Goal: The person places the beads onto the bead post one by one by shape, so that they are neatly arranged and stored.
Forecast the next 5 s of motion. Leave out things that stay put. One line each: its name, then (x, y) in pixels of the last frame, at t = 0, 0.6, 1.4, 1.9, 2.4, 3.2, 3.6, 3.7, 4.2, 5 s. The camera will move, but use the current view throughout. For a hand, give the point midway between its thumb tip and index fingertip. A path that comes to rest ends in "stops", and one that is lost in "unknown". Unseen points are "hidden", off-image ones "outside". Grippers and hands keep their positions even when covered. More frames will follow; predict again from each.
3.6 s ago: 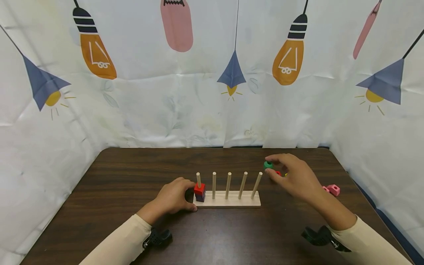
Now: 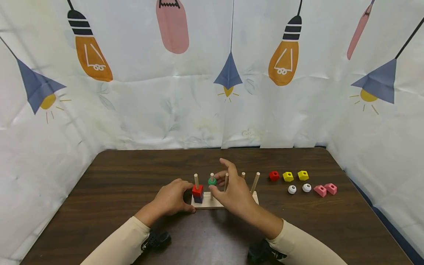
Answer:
green round bead: (212, 182) (212, 194) stops
white round bead: (292, 189) (292, 189) (292, 189) (292, 189) (292, 189) (292, 189) (289, 190) (288, 190) (276, 187) (267, 171)
right hand: (209, 175) (209, 186) (212, 192) (223, 207) (247, 209) (284, 187) (283, 189) (281, 190) (270, 189) (261, 173)

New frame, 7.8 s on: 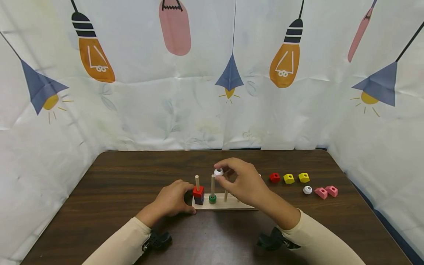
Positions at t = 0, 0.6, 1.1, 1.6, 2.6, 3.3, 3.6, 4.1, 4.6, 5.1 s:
white round bead: (219, 172) (213, 173) (213, 179) (213, 190) (213, 194) stops
white round bead: (307, 190) (307, 190) (307, 190) (307, 190) (307, 190) (307, 190) (307, 190) (307, 190) (304, 191) (288, 192)
right hand: (209, 176) (204, 175) (206, 174) (211, 179) (222, 205) (261, 207) (282, 196) (298, 191) (297, 191) (282, 194)

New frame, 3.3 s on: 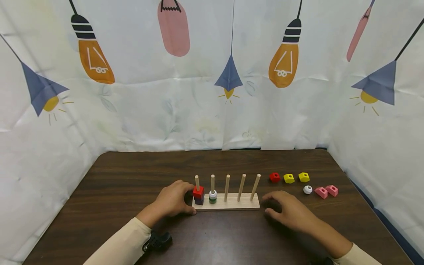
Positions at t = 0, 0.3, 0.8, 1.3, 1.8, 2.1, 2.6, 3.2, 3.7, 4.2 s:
white round bead: (307, 190) (307, 190) (307, 190) (303, 191) (287, 192) (280, 189) (274, 178) (266, 170) (255, 169) (241, 171)
right hand: (260, 207) (282, 196) (298, 190) (297, 191) (282, 194) (275, 192) (267, 182) (259, 173) (248, 171) (233, 174)

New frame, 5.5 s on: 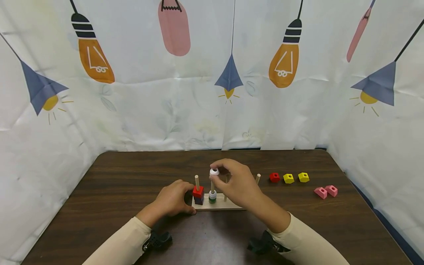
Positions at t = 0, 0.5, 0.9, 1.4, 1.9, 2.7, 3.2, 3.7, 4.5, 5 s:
white round bead: (214, 173) (213, 179) (213, 182) (212, 189) stops
red pentagonal bead: (274, 177) (274, 177) (274, 177) (274, 177) (274, 177) (274, 177) (274, 177) (274, 177) (271, 179) (267, 169)
right hand: (204, 176) (204, 176) (209, 173) (210, 178) (213, 190) (246, 213) (271, 199) (271, 181) (265, 180) (261, 170)

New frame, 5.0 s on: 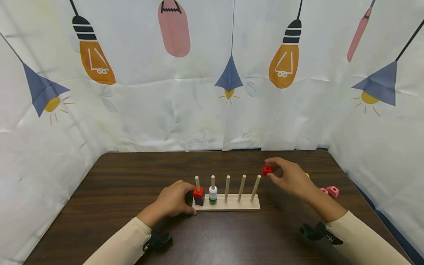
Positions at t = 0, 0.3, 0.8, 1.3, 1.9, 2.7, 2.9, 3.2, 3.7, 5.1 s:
red pentagonal bead: (267, 170) (264, 165) (251, 164) (239, 167) (228, 172) (227, 179) (227, 181) (227, 186) (226, 194) (226, 198)
right hand: (262, 171) (259, 165) (247, 165) (233, 168) (223, 173) (220, 177) (222, 176) (227, 176) (227, 183) (242, 210)

